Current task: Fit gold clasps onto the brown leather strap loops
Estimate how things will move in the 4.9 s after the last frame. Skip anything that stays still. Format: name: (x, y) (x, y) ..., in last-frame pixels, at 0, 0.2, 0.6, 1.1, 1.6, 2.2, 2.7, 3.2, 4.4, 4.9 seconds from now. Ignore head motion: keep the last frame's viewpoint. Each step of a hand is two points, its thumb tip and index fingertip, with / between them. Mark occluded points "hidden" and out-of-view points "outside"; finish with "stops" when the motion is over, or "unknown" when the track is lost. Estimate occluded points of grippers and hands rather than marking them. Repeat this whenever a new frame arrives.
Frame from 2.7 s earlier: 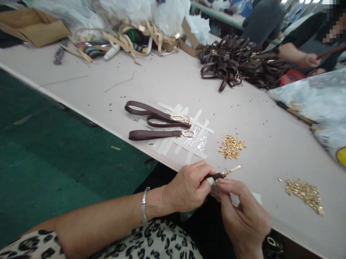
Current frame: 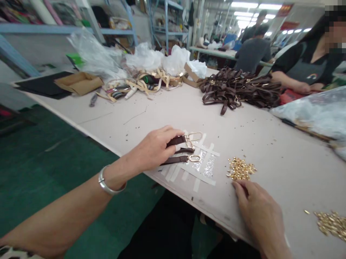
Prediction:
brown leather strap with gold clasp: (175, 141) (187, 156) (204, 215) (218, 200) (235, 210) (230, 210) (221, 200) (219, 200) outside hidden
brown leather strap with gold clasp: (184, 150) (184, 150) (184, 150) (184, 150) (184, 150) (184, 150) (184, 150) (184, 150) (184, 150) (193, 144)
left hand: (174, 145)/(185, 136) (185, 161)/(200, 150) (221, 195)/(227, 197) (222, 203)/(232, 201) (220, 214)/(236, 208) (230, 218)/(236, 205) (223, 211)/(227, 202) (221, 208)/(229, 208) (190, 157)/(195, 151) (188, 144)/(193, 144)
right hand: (237, 184)/(238, 185) (237, 185)/(237, 187) (239, 201)/(237, 201) (225, 207)/(222, 205) (226, 210)/(235, 212) (314, 211)/(308, 205) (292, 211)/(293, 207) (231, 211)/(231, 211) outside outside

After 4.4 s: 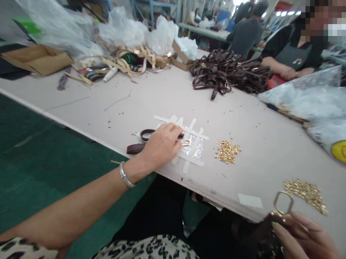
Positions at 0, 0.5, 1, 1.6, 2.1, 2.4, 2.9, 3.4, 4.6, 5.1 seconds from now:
brown leather strap with gold clasp: (151, 134) (180, 128) (174, 146) (185, 138) (215, 180) (217, 184) (224, 189) (213, 187) (206, 183) (209, 189)
left hand: (179, 141)/(184, 136) (177, 129)/(182, 129) (185, 147)/(194, 139) (182, 144)/(196, 134) (215, 187)/(227, 180) (212, 190)/(232, 184) (219, 194)/(230, 188) (217, 197)/(219, 185) (209, 190)/(218, 189) (217, 196)/(220, 193)
right hand: (274, 226)/(287, 217) (295, 235)/(299, 225) (219, 158)/(215, 156) (225, 161)/(223, 158) (229, 193)/(229, 189) (225, 192)/(225, 189) (229, 192)/(232, 189) (293, 195)/(292, 192) (218, 195)/(217, 194) (220, 191)/(232, 185)

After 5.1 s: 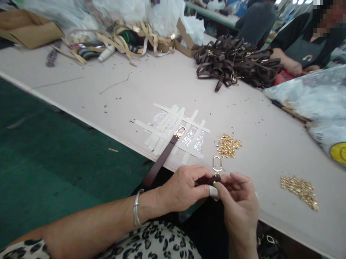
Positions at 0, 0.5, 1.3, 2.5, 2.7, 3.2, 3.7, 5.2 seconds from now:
brown leather strap with gold clasp: (208, 181) (214, 200) hidden hidden hidden hidden hidden hidden
brown leather strap with gold clasp: (162, 159) (162, 159) (164, 154) (203, 170) (203, 171) (215, 182) (207, 176) (205, 178)
left hand: (215, 188)/(218, 185) (214, 206)/(221, 206) (173, 143)/(170, 140) (208, 178)/(217, 172) (206, 180)/(219, 173) (210, 186)/(221, 183) (206, 178)/(212, 172) (201, 184)/(213, 180)
right hand: (218, 183)/(230, 178) (215, 206)/(216, 195) (292, 238)/(296, 228) (209, 175)/(209, 173) (209, 178)/(207, 176) (222, 186)/(227, 186) (287, 189)/(282, 182) (213, 186)/(218, 185)

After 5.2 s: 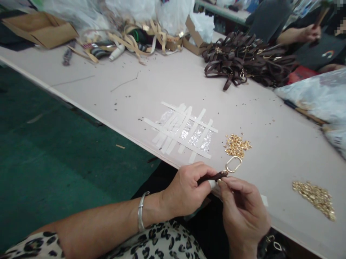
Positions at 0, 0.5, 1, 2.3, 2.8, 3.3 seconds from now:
brown leather strap with gold clasp: (212, 178) (220, 196) (216, 212) hidden hidden hidden
left hand: (207, 183)/(220, 180) (226, 206)/(225, 195) (214, 216)/(220, 221) (159, 125)/(158, 117) (153, 123)/(152, 117) (93, 166)/(91, 170)

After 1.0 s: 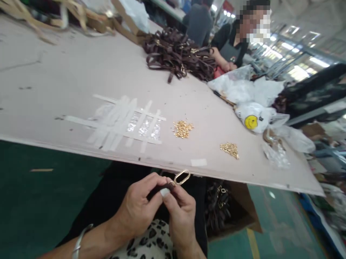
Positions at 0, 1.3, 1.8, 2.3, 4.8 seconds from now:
left hand: (164, 191)/(170, 192) (94, 125)/(91, 116) (84, 124)/(81, 117) outside unknown
right hand: (164, 196)/(165, 182) (166, 203)/(167, 196) unknown

